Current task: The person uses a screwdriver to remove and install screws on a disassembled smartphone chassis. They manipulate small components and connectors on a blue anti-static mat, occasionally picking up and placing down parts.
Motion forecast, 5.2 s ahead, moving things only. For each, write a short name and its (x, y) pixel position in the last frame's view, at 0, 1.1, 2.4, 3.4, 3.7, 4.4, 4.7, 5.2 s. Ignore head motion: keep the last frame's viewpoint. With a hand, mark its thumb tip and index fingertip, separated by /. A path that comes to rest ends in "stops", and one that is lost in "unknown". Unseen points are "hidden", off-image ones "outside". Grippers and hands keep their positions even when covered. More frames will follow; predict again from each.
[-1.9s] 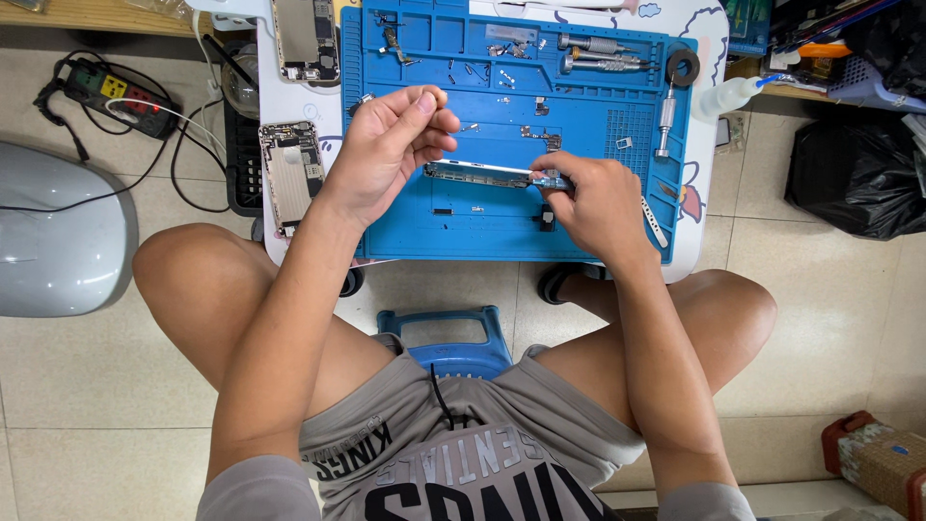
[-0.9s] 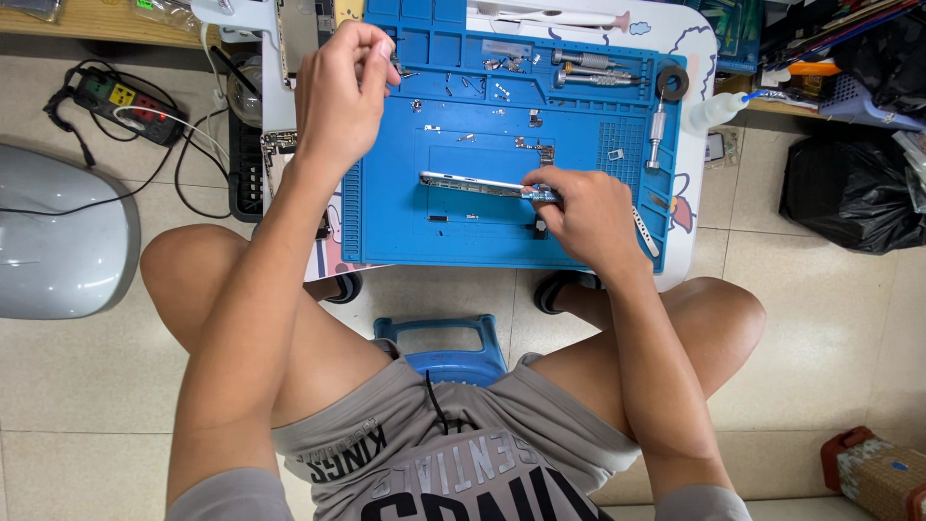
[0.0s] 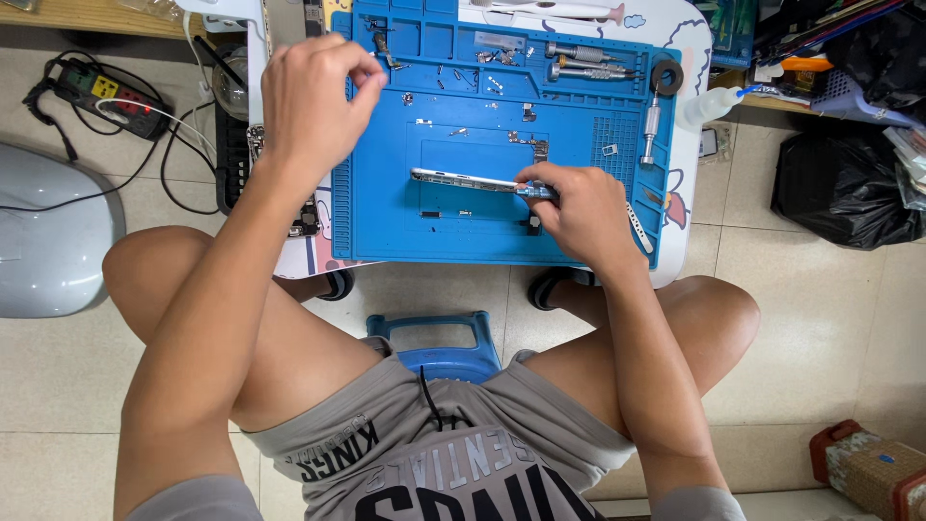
left hand: (379, 68)/(375, 73) (412, 209)/(410, 214) (385, 195)/(382, 198) (368, 196)/(373, 192) (371, 190)/(365, 198) (369, 195)/(367, 199) (367, 193)/(365, 194) (453, 136)/(450, 141)

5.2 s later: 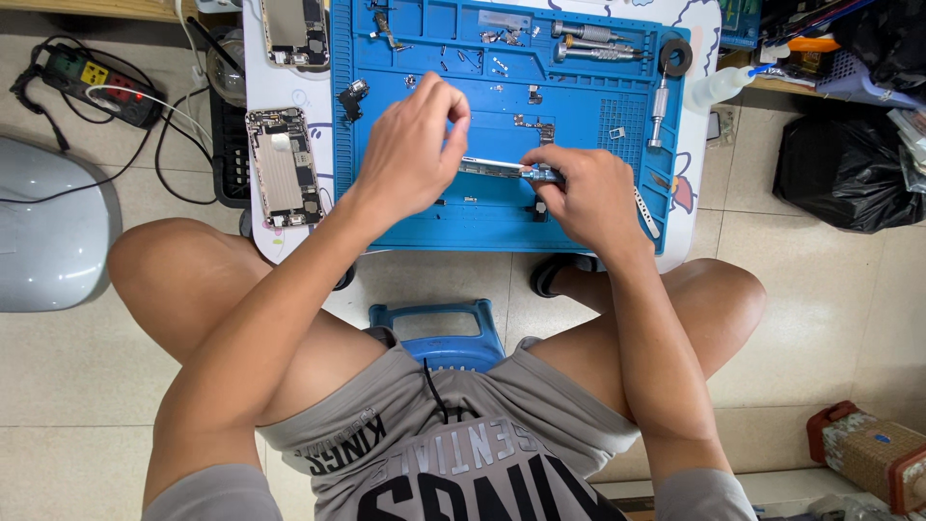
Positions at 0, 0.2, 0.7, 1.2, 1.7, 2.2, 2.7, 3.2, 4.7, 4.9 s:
silver smartphone chassis: (480, 166) (502, 169) (508, 169) (498, 164) stops
light blue precision screwdriver: (541, 174) (540, 175) (561, 101) (576, 123) (566, 135) (578, 142) stops
left hand: (460, 121)/(457, 127) (496, 115)/(493, 121) (504, 134)/(502, 135) (498, 107)/(500, 110) (496, 110)/(499, 114) (498, 114)/(499, 121) (501, 118)/(501, 124) (500, 112)/(503, 120) (507, 115)/(516, 120) (506, 115)/(516, 120)
right hand: (537, 178)/(523, 164) (541, 178)/(522, 163) (564, 125)/(574, 104) (560, 120)/(562, 108) (580, 124)/(552, 123) (560, 126)/(541, 130) (561, 121)/(549, 124) (556, 121)/(545, 124) stops

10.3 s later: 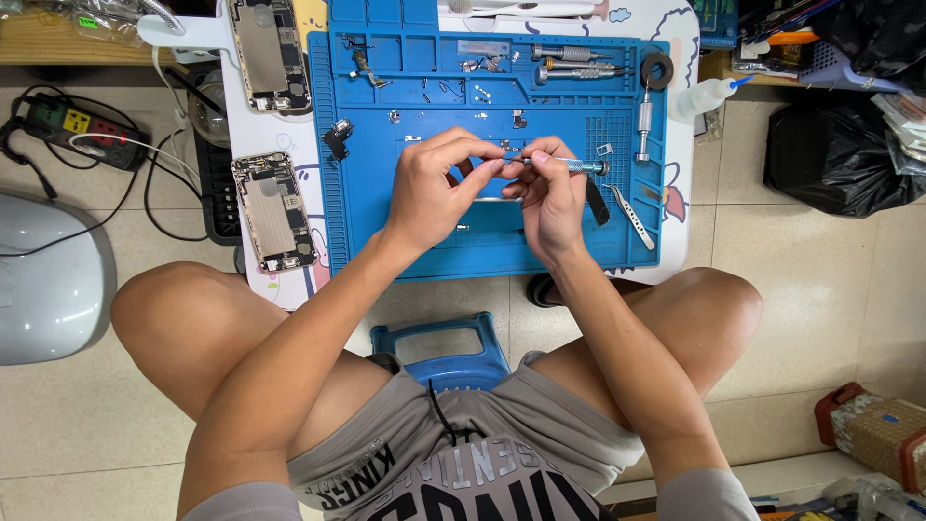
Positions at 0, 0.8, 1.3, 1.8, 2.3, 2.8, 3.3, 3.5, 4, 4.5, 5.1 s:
light blue precision screwdriver: (569, 165) (568, 165) (566, 166) (567, 164) (568, 163) (575, 159) (608, 144) (611, 156) (603, 188) (538, 198) (508, 197)
left hand: (495, 158)/(504, 155) (494, 158)/(503, 157) (495, 160)/(504, 159) (494, 159)/(506, 158) (494, 160)/(509, 159) (497, 151)/(506, 143) (496, 207)/(502, 190) (479, 200)/(496, 188) (477, 183)/(497, 186) (471, 184)/(500, 183) (467, 187)/(490, 185)
right hand: (539, 151)/(528, 153) (537, 152)/(527, 153) (535, 153)/(527, 153) (535, 153)/(524, 155) (537, 153)/(527, 154) (550, 145)/(539, 145) (632, 137)/(597, 130) (648, 149)/(605, 140) (611, 173)/(594, 178) (535, 187)/(547, 188) (494, 188)/(501, 190)

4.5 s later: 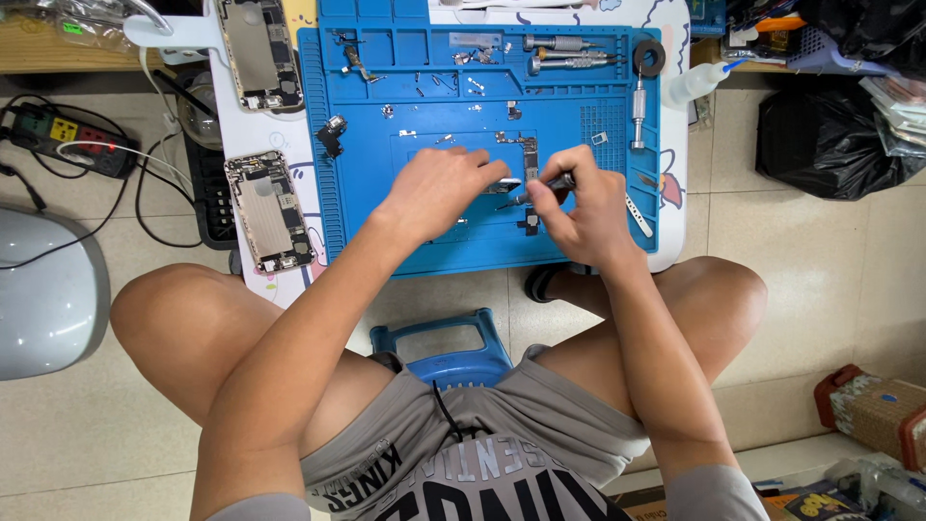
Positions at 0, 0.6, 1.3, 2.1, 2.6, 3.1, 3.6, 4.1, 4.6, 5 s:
silver smartphone chassis: (496, 185) (484, 193) (479, 189) (480, 190) (481, 190) (482, 189) (479, 191) (480, 191) (479, 191) (472, 189)
light blue precision screwdriver: (541, 190) (511, 191) (510, 187) (508, 183) (506, 183) (506, 184) (502, 183) (498, 182) hidden hidden
left hand: (473, 180)/(501, 177) (468, 183)/(491, 180) (459, 177)/(483, 169) (457, 185)/(484, 169) (456, 182)/(483, 168) (456, 181)/(483, 167) (454, 181)/(481, 167) (454, 179)/(479, 167) (455, 177)/(477, 168) (440, 180)/(472, 159)
right hand: (537, 179)/(550, 180) (496, 183)/(503, 183) (498, 178)/(502, 183) (494, 172)/(498, 177) (492, 173)/(495, 178) (492, 171)/(494, 178) (491, 174)/(493, 176) (491, 181)/(486, 179) (490, 171)/(489, 171) (479, 177)/(493, 186)

